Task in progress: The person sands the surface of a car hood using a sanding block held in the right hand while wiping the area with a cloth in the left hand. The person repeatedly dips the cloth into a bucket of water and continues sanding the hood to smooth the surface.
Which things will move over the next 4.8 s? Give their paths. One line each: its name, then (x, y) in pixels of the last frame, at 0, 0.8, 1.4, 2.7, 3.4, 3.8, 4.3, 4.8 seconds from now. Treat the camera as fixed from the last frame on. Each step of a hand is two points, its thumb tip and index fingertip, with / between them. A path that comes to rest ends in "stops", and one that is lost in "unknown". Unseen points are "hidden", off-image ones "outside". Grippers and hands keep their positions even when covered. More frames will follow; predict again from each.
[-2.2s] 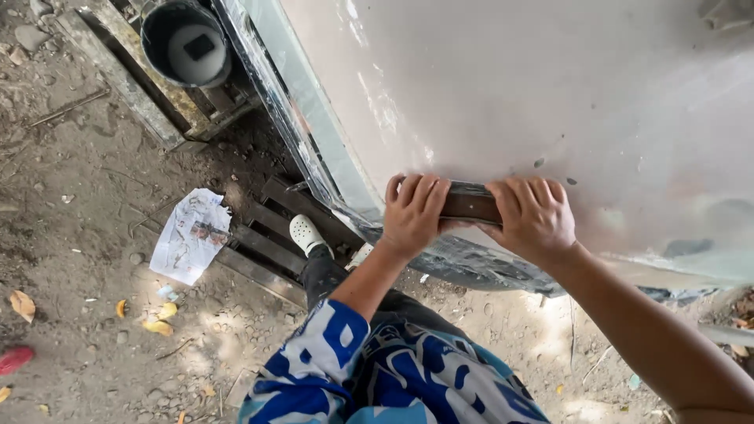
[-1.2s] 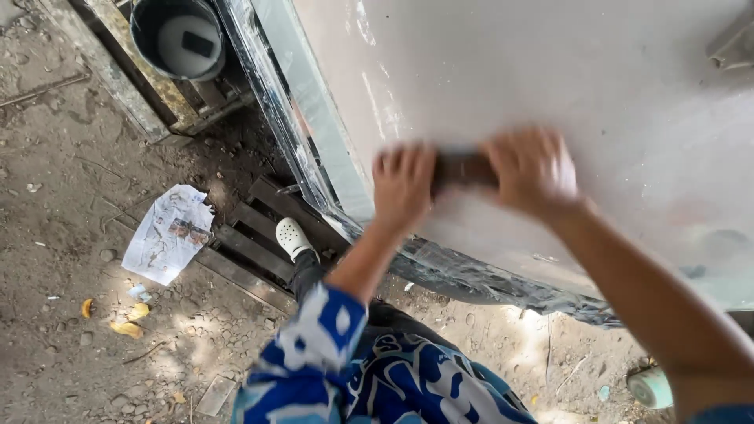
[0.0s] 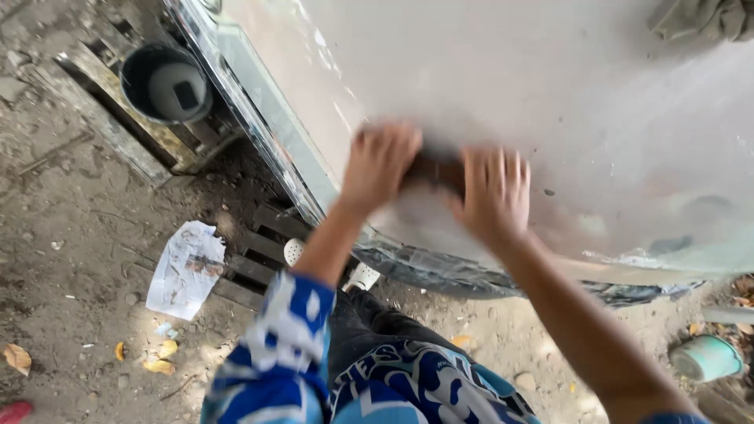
brown wooden sanding block: (435, 171) (415, 75) (419, 122) (422, 133) (445, 116) (412, 84) (380, 161) (388, 96)
left hand: (415, 168)/(416, 133) (411, 114)/(391, 71) (410, 135)/(397, 87) (393, 120)/(413, 95) (409, 109)/(417, 76) (413, 123)/(385, 73) (377, 175)/(365, 150) (386, 116)/(355, 71)
right hand: (439, 194)/(466, 149) (431, 120)/(444, 67) (424, 156)/(445, 111) (417, 157)/(455, 121) (446, 139)/(475, 91) (432, 128)/(443, 71) (395, 182)/(391, 138) (398, 116)/(403, 74)

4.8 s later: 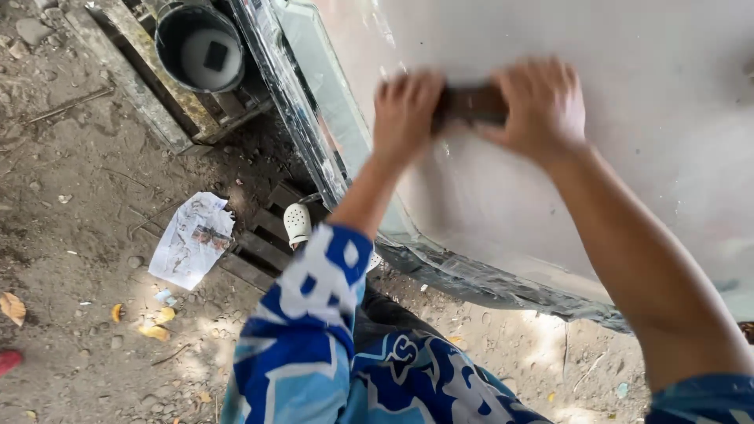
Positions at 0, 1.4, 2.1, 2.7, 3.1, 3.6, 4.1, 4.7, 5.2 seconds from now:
brown wooden sanding block: (470, 105) (520, 107) (527, 134) (516, 92) (518, 93) (519, 111) (563, 73) outside outside
left hand: (459, 124)/(439, 74) (540, 188)/(545, 115) (630, 242)/(661, 147) (485, 103)/(502, 48) (518, 102)/(499, 50) (525, 122)/(509, 64) (568, 79)/(550, 23) outside outside
right hand: (478, 126)/(496, 86) (514, 139)/(559, 111) (514, 162)/(560, 136) (517, 124)/(554, 79) (515, 115)/(550, 80) (508, 134)/(548, 96) (558, 104)/(600, 60) (581, 10)/outside outside

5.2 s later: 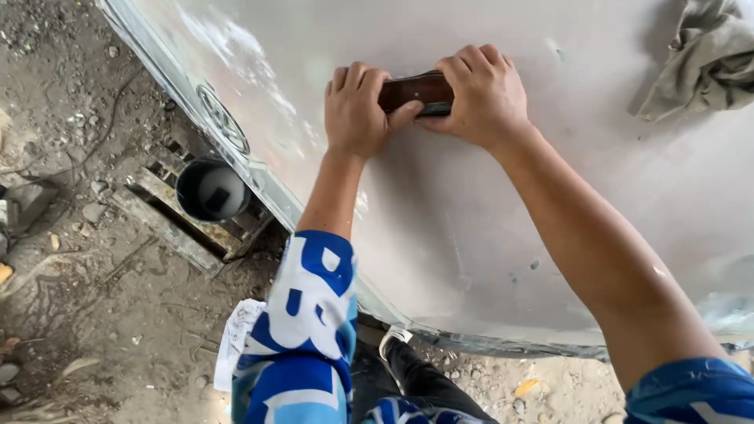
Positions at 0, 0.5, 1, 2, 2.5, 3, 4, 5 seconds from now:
brown wooden sanding block: (417, 94) (393, 58) (379, 42) (418, 61) (416, 102) (449, 111) (486, 203) (449, 246)
left hand: (424, 104)/(385, 81) (398, 84)/(361, 60) (382, 54)/(345, 39) (417, 61)/(384, 36) (413, 106)/(374, 87) (445, 115)/(410, 90) (459, 202)/(451, 177) (446, 259)/(414, 227)
right hand: (423, 116)/(444, 75) (403, 102)/(424, 60) (391, 80)/(409, 40) (420, 79)/(448, 44) (425, 108)/(437, 73) (452, 127)/(472, 85) (486, 218)/(512, 177) (448, 264)/(462, 222)

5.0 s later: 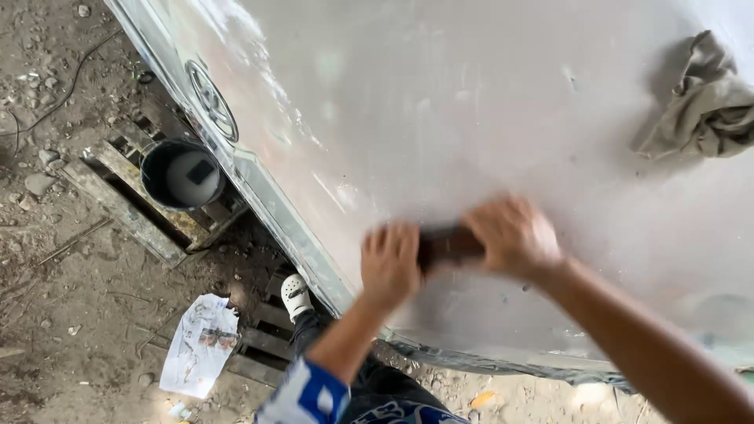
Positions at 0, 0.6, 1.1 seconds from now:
brown wooden sanding block: (449, 246) (424, 132) (424, 103)
left hand: (444, 259)/(413, 223) (420, 150)/(389, 100) (417, 121)/(395, 65)
right hand: (449, 264)/(465, 222) (428, 150)/(449, 104) (422, 126)/(455, 74)

